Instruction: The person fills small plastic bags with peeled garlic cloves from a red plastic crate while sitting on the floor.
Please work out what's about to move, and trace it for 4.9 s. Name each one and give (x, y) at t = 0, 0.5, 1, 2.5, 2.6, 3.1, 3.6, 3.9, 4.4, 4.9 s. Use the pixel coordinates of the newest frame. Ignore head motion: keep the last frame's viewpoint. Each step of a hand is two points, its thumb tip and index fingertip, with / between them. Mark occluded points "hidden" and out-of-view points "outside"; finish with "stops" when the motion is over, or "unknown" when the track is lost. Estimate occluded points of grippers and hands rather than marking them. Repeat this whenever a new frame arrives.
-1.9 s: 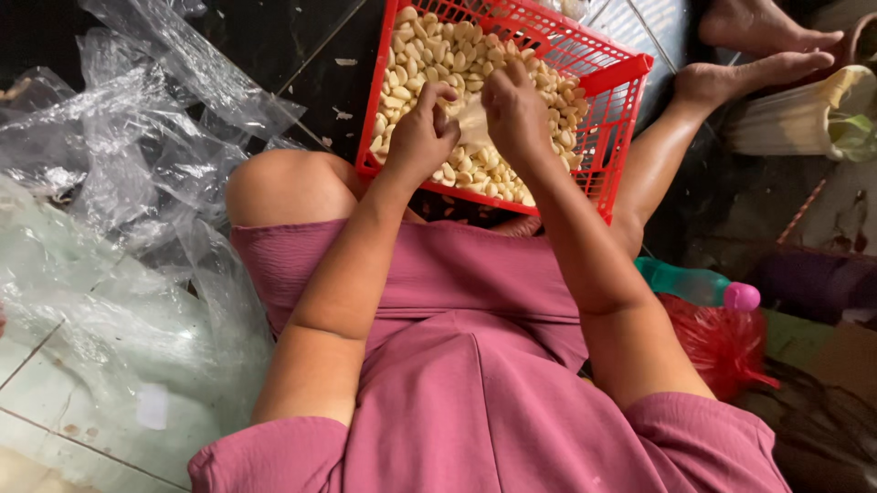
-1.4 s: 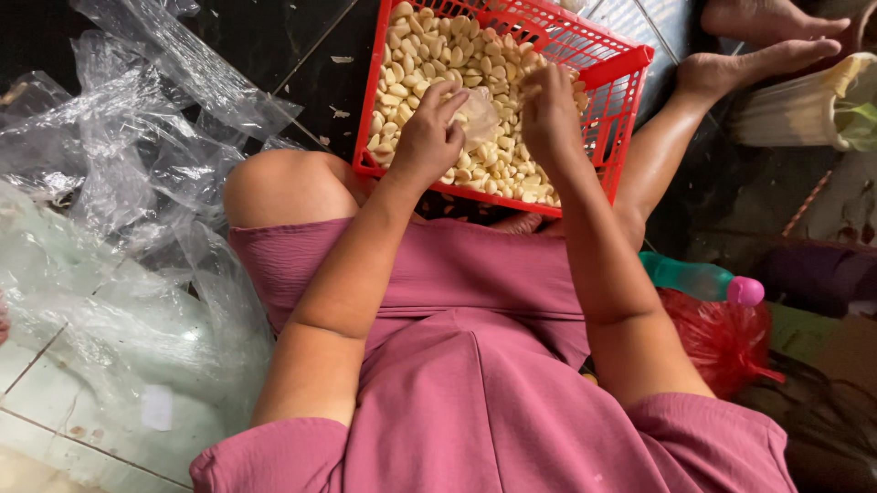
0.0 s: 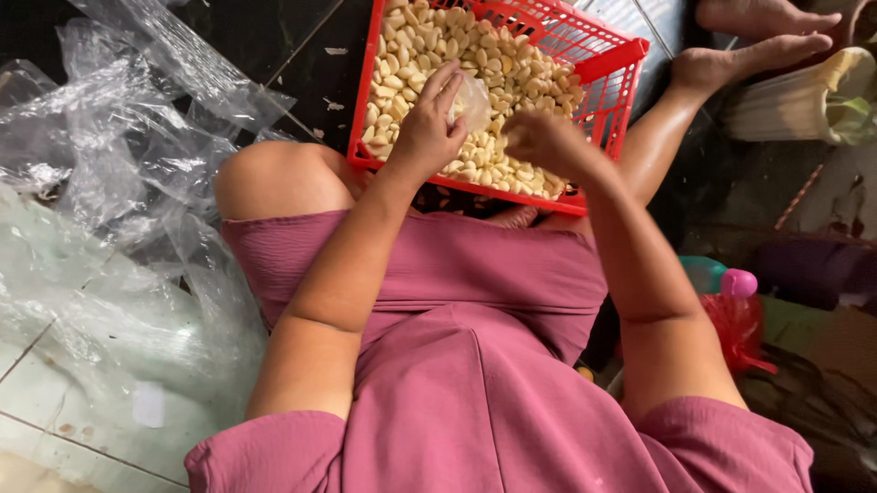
handful of peeled garlic cloves: (514, 138) (492, 83) hidden hidden hidden hidden hidden hidden hidden hidden
handful of peeled garlic cloves: hidden hidden hidden (504, 142) (513, 126) (480, 94) hidden hidden hidden hidden
right hand: (511, 159)/(505, 142) (474, 111)/(471, 92) (469, 114)/(468, 77) (506, 170)/(495, 150) (506, 158)/(501, 130) (482, 112)/(470, 90) (450, 185)/(482, 124) (448, 187)/(465, 139) (470, 183)/(478, 164) (486, 136)/(478, 112)

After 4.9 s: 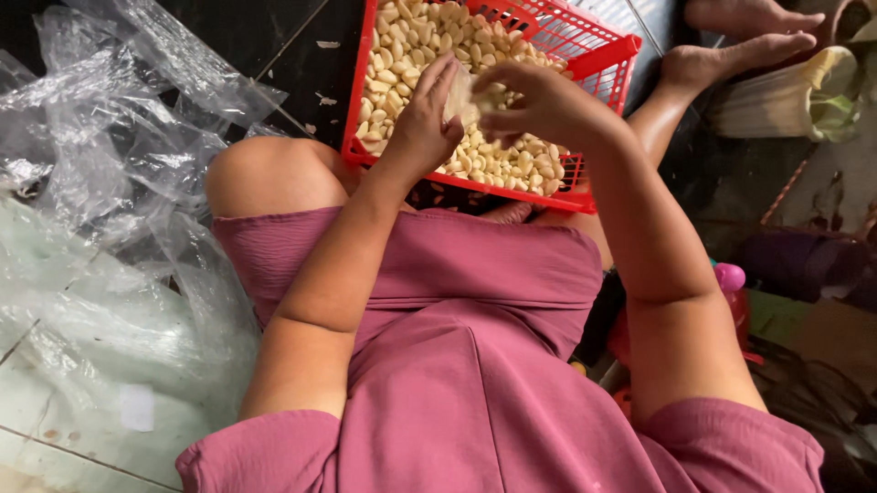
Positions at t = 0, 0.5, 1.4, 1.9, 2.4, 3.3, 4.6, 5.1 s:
small clear plastic bag: (460, 96) (459, 92) (467, 96) (563, 16) (475, 61) (450, 72) (486, 143) (508, 186)
handful of peeled garlic cloves: (493, 99) (473, 82) hidden hidden hidden hidden hidden hidden
left hand: (456, 131)/(452, 65) (463, 130)/(451, 56) (454, 125)/(455, 68) (528, 23)/(539, 13) (440, 41)/(464, 24) (463, 94)/(494, 90) (474, 145)/(429, 46) (496, 180)/(544, 130)
right hand: (483, 128)/(475, 104) (471, 111)/(455, 78) (483, 119)/(482, 86) (576, 35)/outside (494, 45)/(495, 32) (529, 140)/(507, 128) (489, 164)/(523, 121) (485, 171)/(517, 138)

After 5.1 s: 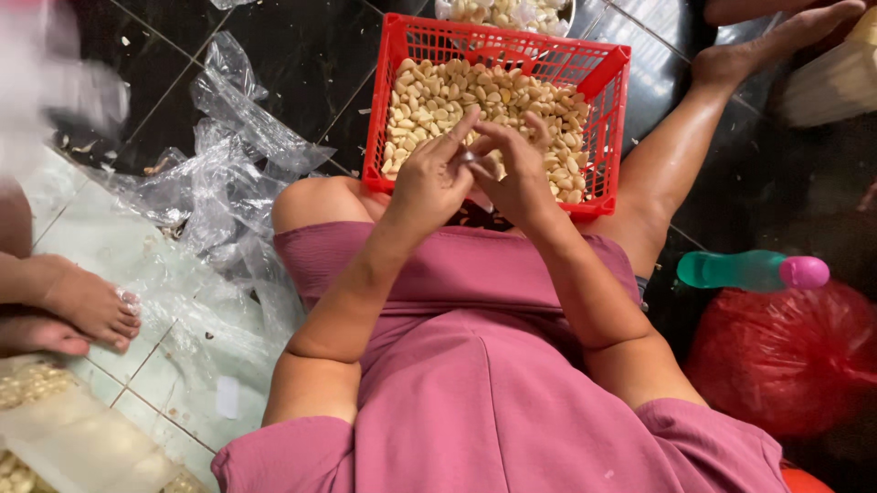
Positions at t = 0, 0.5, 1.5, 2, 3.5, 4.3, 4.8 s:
small clear plastic bag: (260, 126) (260, 126) (260, 126) (282, 90) (467, 151) (459, 160) (366, 92)
left hand: (465, 169)/(479, 113) (481, 161)/(475, 109) (302, 170)/(300, 119) (265, 68)/(268, 60) (489, 208)/(480, 194) (456, 186)/(447, 160) (380, 111)/(358, 103)
right hand: (464, 168)/(476, 130) (483, 160)/(487, 143) outside (458, 108)/(456, 70) (499, 163)/(495, 147) (462, 188)/(474, 151) (420, 145)/(421, 97)

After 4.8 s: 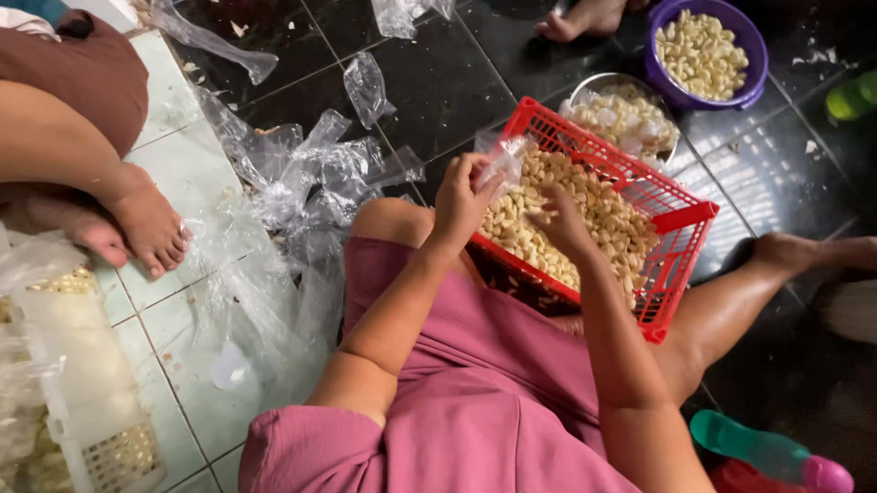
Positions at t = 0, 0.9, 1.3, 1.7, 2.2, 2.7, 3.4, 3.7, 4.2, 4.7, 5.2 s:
small clear plastic bag: (502, 162) (534, 165) (541, 189) (553, 201) (549, 200) (550, 206) (546, 205) (543, 204) (545, 202) (547, 205) (554, 210)
handful of peeled garlic cloves: hidden hidden (578, 234) (560, 203) (560, 203) hidden hidden hidden hidden hidden hidden
handful of peeled garlic cloves: hidden hidden hidden hidden hidden hidden hidden (578, 240) (563, 193) (550, 206) hidden
left hand: (508, 181)/(491, 168) (545, 177)/(530, 174) (542, 180)/(538, 177) (542, 193)/(544, 194) (544, 194)/(545, 195) (539, 192)/(539, 197) (541, 189)/(542, 191) (537, 189)/(538, 192) (536, 186)/(537, 193) (542, 188)/(544, 193) (546, 189)/(548, 191)
right hand: (517, 220)/(535, 181) (492, 243)/(512, 221) (553, 240)/(559, 223) (548, 224)/(546, 193) (543, 215)/(554, 196) (584, 218)/(579, 170) (537, 249)/(550, 231) (571, 255)/(573, 241) (554, 207)/(558, 187) (536, 219)/(542, 199) (536, 257)/(564, 233)

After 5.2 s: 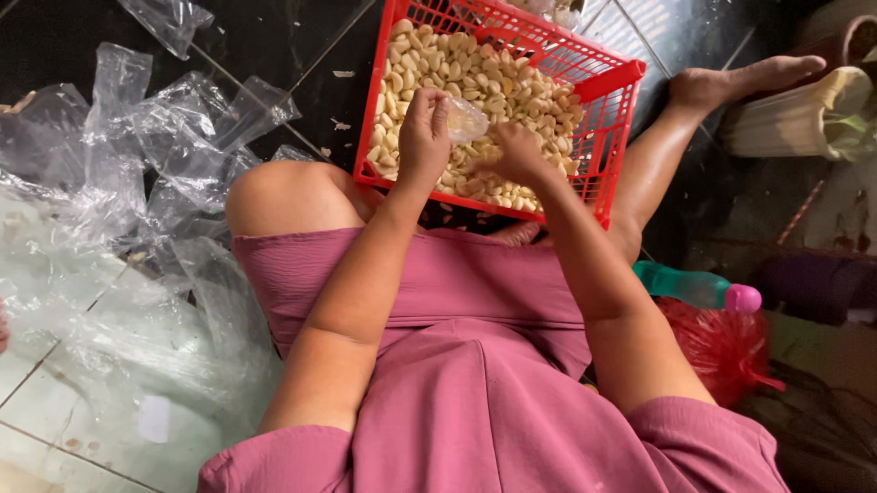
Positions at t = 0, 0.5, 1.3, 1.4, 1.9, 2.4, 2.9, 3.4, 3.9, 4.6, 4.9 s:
handful of peeled garlic cloves: hidden hidden hidden hidden hidden hidden hidden hidden (486, 157) (470, 106) (456, 102)
left hand: (448, 96)/(451, 95) (459, 106)/(443, 97) (448, 95)/(449, 97) (444, 93)/(445, 97) (461, 118)/(455, 117) (450, 96)/(451, 100) (452, 98)/(452, 95) (467, 106)/(461, 113) (448, 98)/(446, 98) (445, 94)/(449, 95) (441, 93)/(443, 95)
right hand: (455, 174)/(478, 132) (447, 191)/(460, 151) (467, 131)/(456, 97) (469, 118)/(458, 98) (489, 102)/(487, 90) (483, 123)/(468, 103) (494, 122)/(486, 127) (450, 192)/(468, 157) (487, 178)/(472, 162) (465, 144)/(446, 108) (474, 114)/(456, 89)

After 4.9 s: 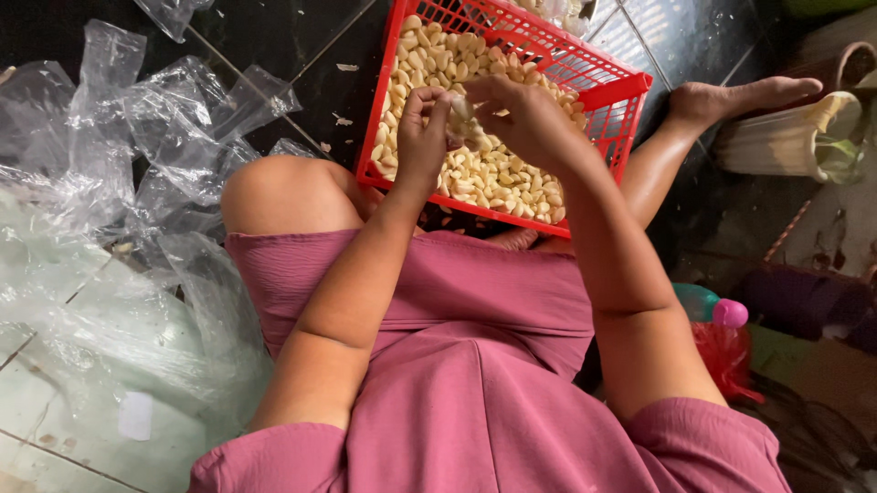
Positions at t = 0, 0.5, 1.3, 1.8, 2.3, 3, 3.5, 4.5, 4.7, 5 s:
small clear plastic bag: (465, 120) (475, 120) (469, 133) (469, 129) (469, 123) (530, 104) (487, 165) (518, 221) (527, 225) (514, 216)
left hand: (451, 100)/(452, 101) (465, 107)/(465, 106) (462, 107)/(459, 105) (458, 110)/(458, 107) (462, 118)/(455, 85) (528, 81)/(533, 38) (476, 130)/(495, 144) (524, 270)/(564, 223) (521, 243)/(556, 175) (520, 197)/(460, 108)
right hand: (483, 123)/(467, 97) (476, 123)/(489, 104) (468, 181)/(463, 161) (482, 158)/(475, 123) (486, 139)/(487, 109) (507, 98)/(492, 80) (489, 177)/(475, 187) (490, 221)/(482, 192) (496, 202)/(496, 181) (527, 206)/(527, 198)

